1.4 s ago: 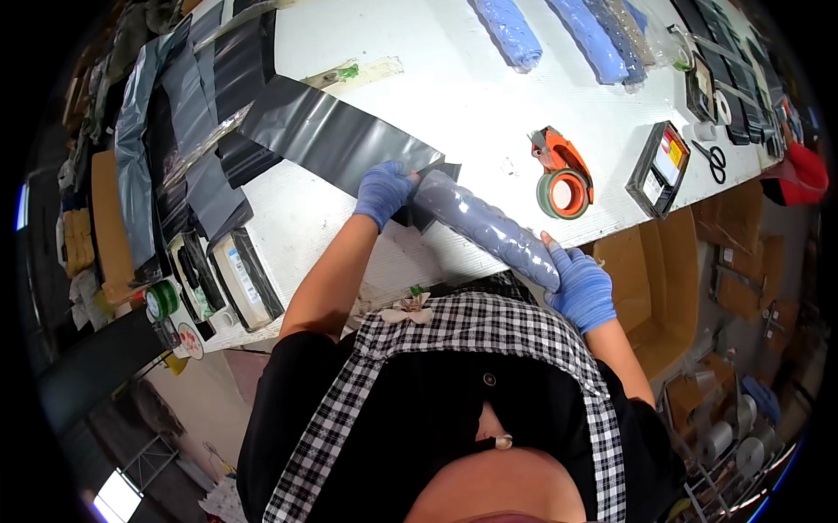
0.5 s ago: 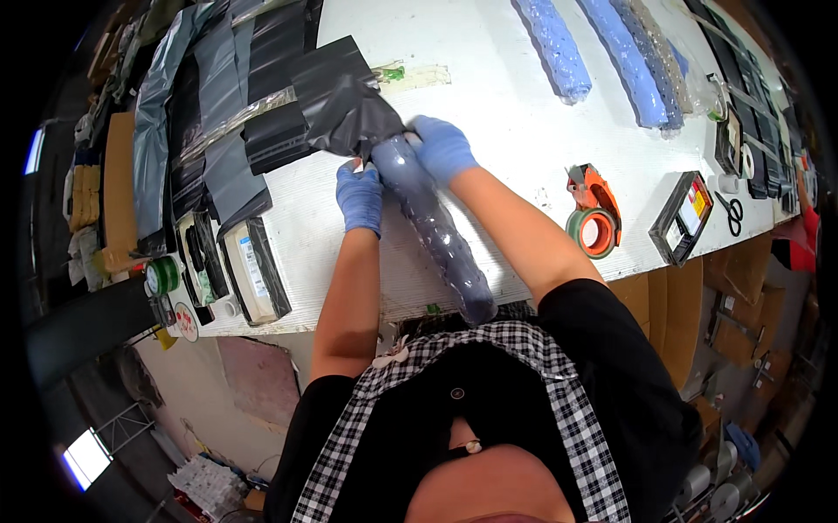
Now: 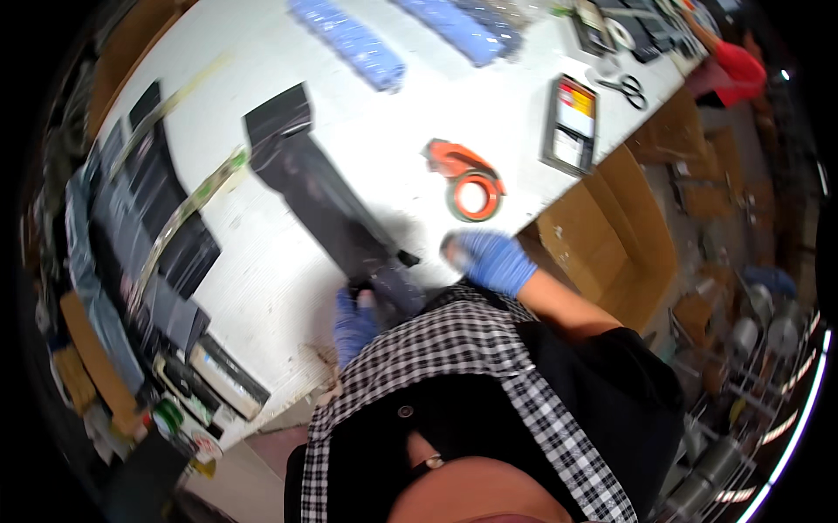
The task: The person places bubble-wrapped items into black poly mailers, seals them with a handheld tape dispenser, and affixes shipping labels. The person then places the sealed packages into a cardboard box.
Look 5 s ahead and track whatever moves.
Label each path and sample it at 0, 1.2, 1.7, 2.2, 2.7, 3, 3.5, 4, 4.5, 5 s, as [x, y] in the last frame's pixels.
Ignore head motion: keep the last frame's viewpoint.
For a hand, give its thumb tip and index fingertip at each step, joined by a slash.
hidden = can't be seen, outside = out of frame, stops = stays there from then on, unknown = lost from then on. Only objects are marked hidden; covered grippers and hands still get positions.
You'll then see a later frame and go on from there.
plastic-wrapped grey-blue roll: [373, 261] [289, 242] [348, 269] [359, 279] [347, 274] hidden hidden hidden hidden hidden
black poly mailer: [321, 190] [250, 155] [270, 187] [261, 195] [265, 199] [277, 204] [296, 256] [299, 266] [286, 262] [330, 272]
small white card: hidden [577, 134] [397, 248] [346, 255] hidden hidden hidden hidden hidden hidden
left hand: [366, 293]/[357, 287] [262, 205]/[260, 193] [321, 235]/[293, 232] [318, 252]/[306, 242] [322, 265]/[308, 255] [337, 279]/[333, 270] [345, 330]/[342, 337] [353, 339]/[351, 337] [331, 301]/[332, 301] [373, 338]/[356, 335]
right hand: [453, 256]/[453, 248] [585, 135]/[588, 136] [413, 252]/[413, 237] [346, 248]/[354, 240] [352, 268]/[343, 240] [350, 293]/[340, 282] [397, 290]/[399, 268] [389, 338]/[391, 328] [375, 273]/[363, 278] [413, 307]/[415, 308]

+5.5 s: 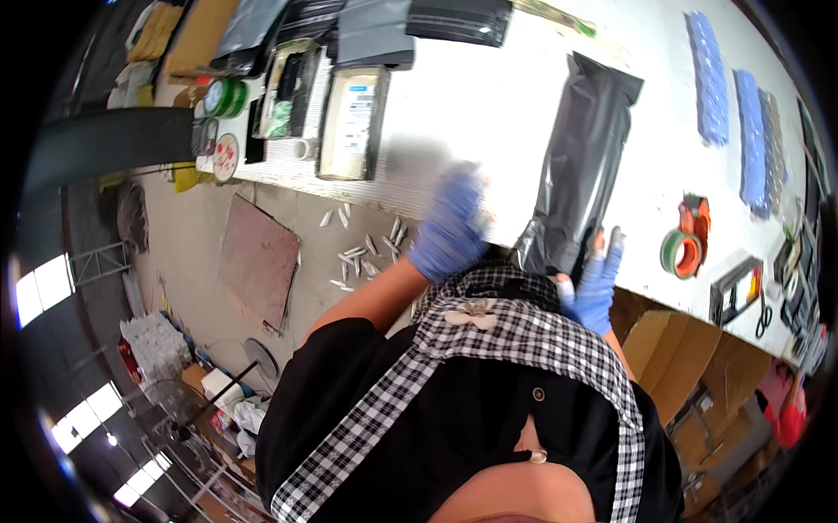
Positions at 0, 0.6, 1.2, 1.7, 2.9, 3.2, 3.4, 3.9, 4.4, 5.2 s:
black poly mailer: [580, 163] [576, 158] [574, 161] [602, 168] [602, 168] [602, 168] [602, 168] [602, 168] [590, 172] [597, 167]
white shipping label: [355, 115] [360, 107] [317, 98] [541, 182] [584, 207] [552, 229] [541, 229] [564, 235] [600, 153] [601, 156]
left hand: [487, 212]/[484, 176] [361, 145]/[358, 131] [328, 128]/[320, 129] [500, 223]/[495, 207] [523, 246]/[523, 241] [532, 252]/[533, 243] [535, 253]/[538, 247] [502, 250]/[501, 250] [417, 241]/[415, 219] [564, 268]/[570, 208]
right hand: [559, 272]/[602, 234] [572, 238]/[597, 201] [576, 232]/[591, 201] [547, 203]/[539, 192] [583, 234]/[575, 220] [570, 249]/[605, 213] [552, 264]/[555, 245] [611, 228]/[603, 233] [553, 210]/[565, 192] [658, 263]/[688, 248]

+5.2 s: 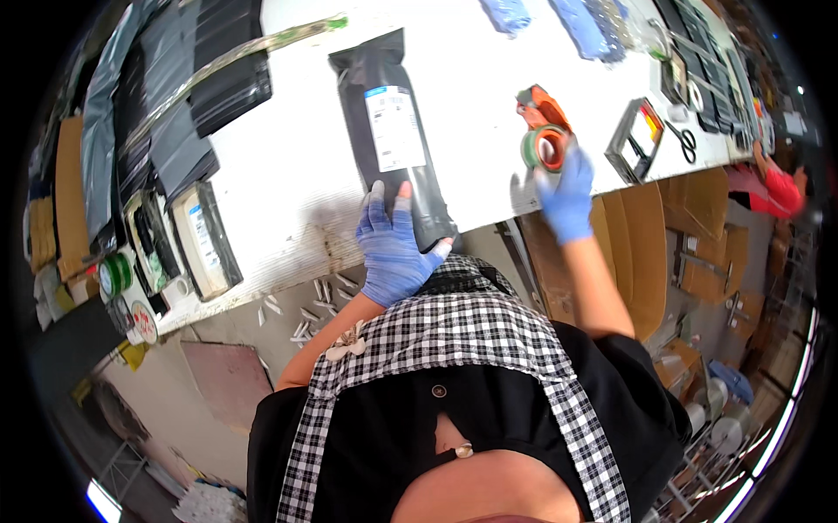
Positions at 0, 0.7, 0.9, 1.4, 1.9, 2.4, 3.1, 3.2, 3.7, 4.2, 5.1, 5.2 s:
black poly mailer: [393, 141] [403, 155] [403, 155] [401, 156] [404, 156] [406, 163] [385, 163] [382, 162] [364, 182] [375, 169] hidden hidden
white shipping label: [394, 128] [412, 137] [412, 137] [411, 136] [410, 133] hidden hidden hidden [367, 132] hidden hidden hidden
orange tape dispenser: [545, 131] [456, 260] [437, 272] [448, 268] [490, 262] [473, 264] [389, 258] [435, 275] [438, 280] [524, 155] [534, 137] [534, 137]
plastic-wrapped grey-blue roll: [605, 26] [605, 26] [605, 26] [605, 26] [605, 26] [605, 26] [605, 26] [605, 26] [605, 26] [605, 26] [605, 26] outside
left hand: [438, 240]/[404, 189] [414, 245]/[417, 246] [389, 247]/[396, 250] [371, 231]/[378, 235] [339, 211]/[328, 203] [390, 261]/[391, 230] [354, 255]/[339, 235] [345, 249]/[332, 232] [311, 259]/[335, 265] [366, 249]/[339, 214] [293, 178]/[284, 153] [294, 179]/[283, 155]
right hand: [530, 175]/[550, 142] [460, 270]/[464, 236] [448, 281]/[442, 250] [472, 282]/[466, 244] [508, 280]/[507, 245] [482, 280]/[486, 245] [427, 289]/[408, 246] [450, 299]/[432, 264] [458, 289]/[440, 266] [528, 169]/[544, 139] outside outside

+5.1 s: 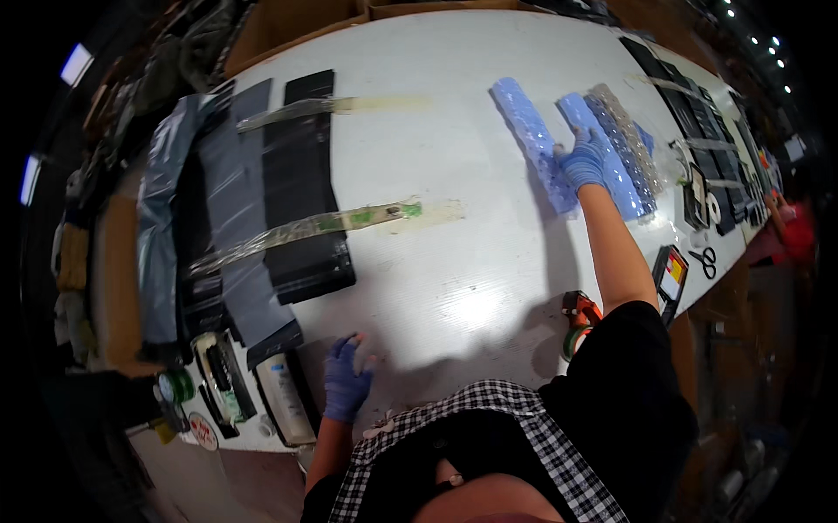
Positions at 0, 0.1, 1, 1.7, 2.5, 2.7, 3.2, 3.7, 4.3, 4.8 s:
plastic-wrapped grey-blue roll: [625, 150] [612, 139] hidden [631, 131] [440, 265] [471, 265] [576, 279] [517, 332] [453, 344] [467, 386]
black poly mailer: hidden hidden hidden hidden [307, 228] [262, 229] [431, 233] [413, 240] [398, 209] [449, 283]
left hand: [374, 359]/[365, 337] [373, 358]/[362, 335] [411, 345]/[392, 326] [408, 346]/[392, 329] [301, 256]/[297, 254] [219, 182]/[215, 180] [455, 307]/[461, 295] [445, 294]/[443, 293] [407, 294]/[399, 286] [441, 379]/[432, 367]
right hand: [557, 144]/[579, 124] [586, 152]/[602, 139] [637, 170]/[643, 179] [640, 168]/[655, 173] [465, 326]/[467, 286] [499, 343]/[490, 303] [564, 394]/[579, 342] [553, 406]/[555, 360] [470, 393]/[489, 342] [489, 376]/[490, 374]

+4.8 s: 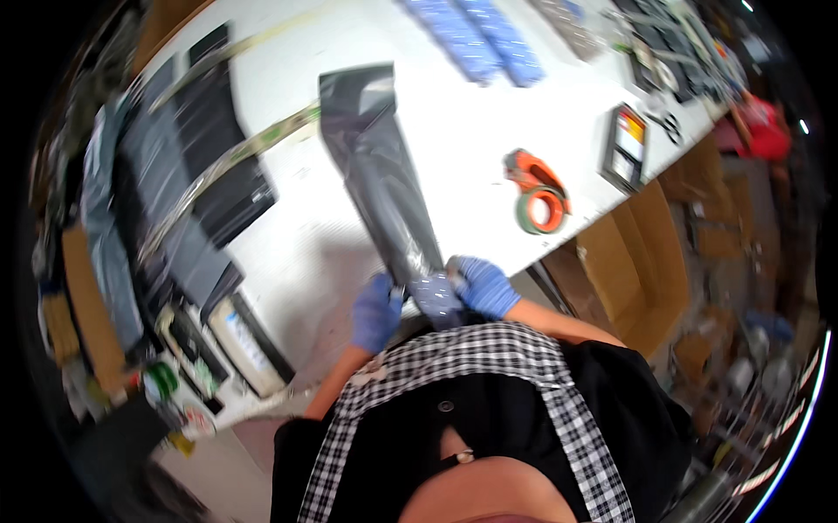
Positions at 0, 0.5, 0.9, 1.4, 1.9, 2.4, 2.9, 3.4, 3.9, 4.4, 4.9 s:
plastic-wrapped grey-blue roll: [429, 288] [428, 263] [411, 250] [416, 248] [434, 227] [429, 228] [424, 228] [443, 249] [443, 251] [432, 244] hidden
black poly mailer: [377, 177] [376, 152] [363, 143] [366, 142] [383, 137] [378, 144] [375, 149] [382, 150] [383, 153] [384, 154] [368, 163]
small white card: hidden [603, 162] [595, 163] [604, 162] [452, 249] [429, 225] hidden hidden hidden hidden hidden
left hand: [394, 283]/[383, 273] [414, 235]/[385, 220] [393, 214]/[367, 211] [398, 214]/[369, 209] [399, 224]/[397, 213] [414, 216]/[412, 214] [409, 239]/[395, 229] [437, 233]/[438, 208] [413, 227]/[396, 203] [397, 245]/[380, 235] [422, 280]/[417, 270]
right hand: [446, 269]/[448, 267] [612, 166]/[614, 165] [606, 162]/[606, 164] [618, 156]/[619, 158] [465, 232]/[460, 224] [434, 236]/[435, 205] [435, 245]/[432, 209] [453, 243]/[453, 225] [458, 260]/[448, 224] [461, 278]/[455, 238] [430, 277]/[430, 267]

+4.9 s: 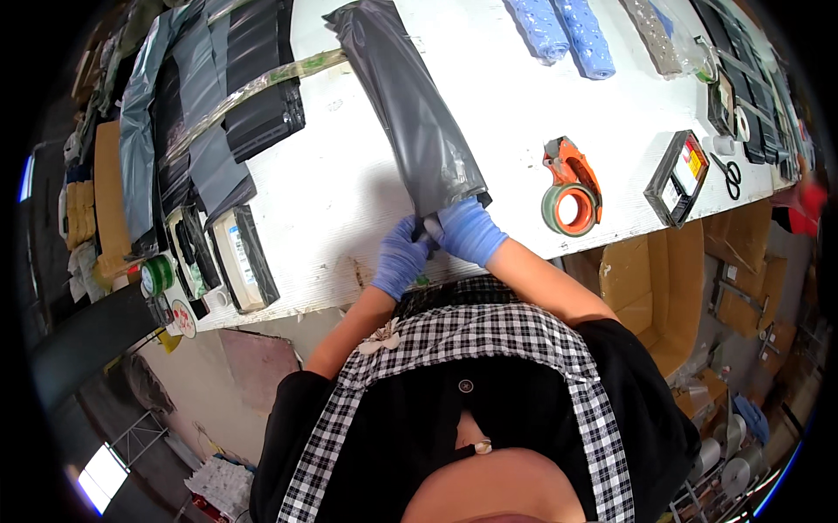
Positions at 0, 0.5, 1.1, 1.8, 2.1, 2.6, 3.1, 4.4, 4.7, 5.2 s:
black poly mailer: [412, 111] [417, 166] [420, 189] [419, 189] [427, 204] [427, 206] [424, 194] [390, 213] stops
white shipping label: [242, 256] [242, 256] [242, 256] [242, 256] [242, 256] [242, 256] [241, 250] [235, 279] [384, 276] [442, 256]
left hand: [433, 241]/[432, 230] [410, 271]/[406, 279] [416, 288]/[418, 280] [418, 259]/[425, 254] [416, 279]/[419, 278] [446, 305]/[441, 282] [258, 267]/[247, 254] [271, 296]/[260, 301] [386, 302]/[373, 293] [402, 319]/[407, 314]
right hand: [442, 241]/[445, 231] [474, 248]/[483, 231] [444, 302]/[446, 293] [474, 258]/[467, 252] [480, 265]/[485, 269] [461, 296]/[467, 266] [445, 296]/[432, 274] [394, 329]/[388, 278] [398, 277]/[396, 266] [445, 260]/[445, 250]

